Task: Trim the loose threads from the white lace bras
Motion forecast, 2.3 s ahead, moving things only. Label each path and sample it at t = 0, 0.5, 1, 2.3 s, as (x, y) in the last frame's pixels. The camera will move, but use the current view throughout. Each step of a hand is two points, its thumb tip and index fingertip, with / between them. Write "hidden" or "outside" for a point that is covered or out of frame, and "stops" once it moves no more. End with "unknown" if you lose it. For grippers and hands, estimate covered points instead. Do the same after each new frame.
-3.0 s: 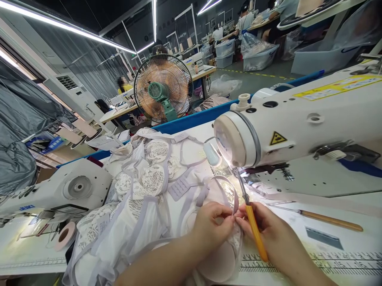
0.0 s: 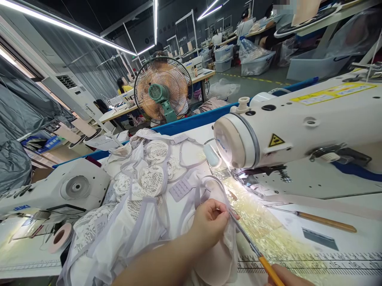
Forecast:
left hand: (237, 213)/(226, 214) (236, 213)/(226, 215) (242, 220)/(229, 216) (242, 234)/(232, 225)

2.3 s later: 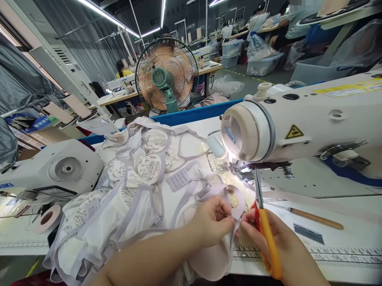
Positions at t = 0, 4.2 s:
orange and red handled scissors: (262, 213) (268, 227)
right hand: (242, 217)/(247, 222) (252, 238)/(253, 242)

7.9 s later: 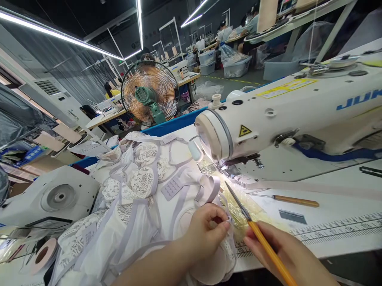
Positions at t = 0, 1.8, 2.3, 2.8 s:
left hand: (230, 225)/(227, 227) (226, 216)/(217, 221) (223, 218)/(217, 222) (226, 221)/(220, 225)

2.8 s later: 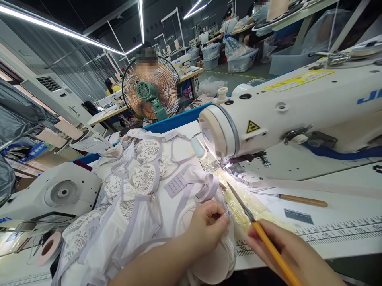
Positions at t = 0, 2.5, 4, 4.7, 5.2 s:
orange and red handled scissors: (255, 225) (266, 212) stops
left hand: (229, 219)/(223, 223) (227, 214)/(222, 215) (234, 217)/(225, 217) (234, 216)/(224, 216) (231, 213)/(222, 215)
right hand: (243, 240)/(255, 248) (246, 220)/(247, 223) (233, 217)/(237, 227) (233, 216)/(238, 227) (236, 215)/(237, 223)

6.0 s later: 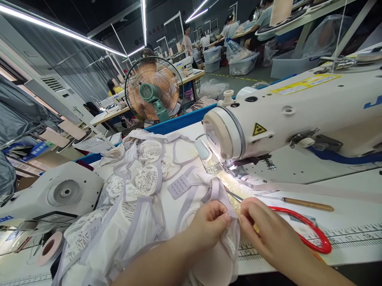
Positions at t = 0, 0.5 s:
right hand: (240, 217)/(244, 227) (250, 216)/(254, 226)

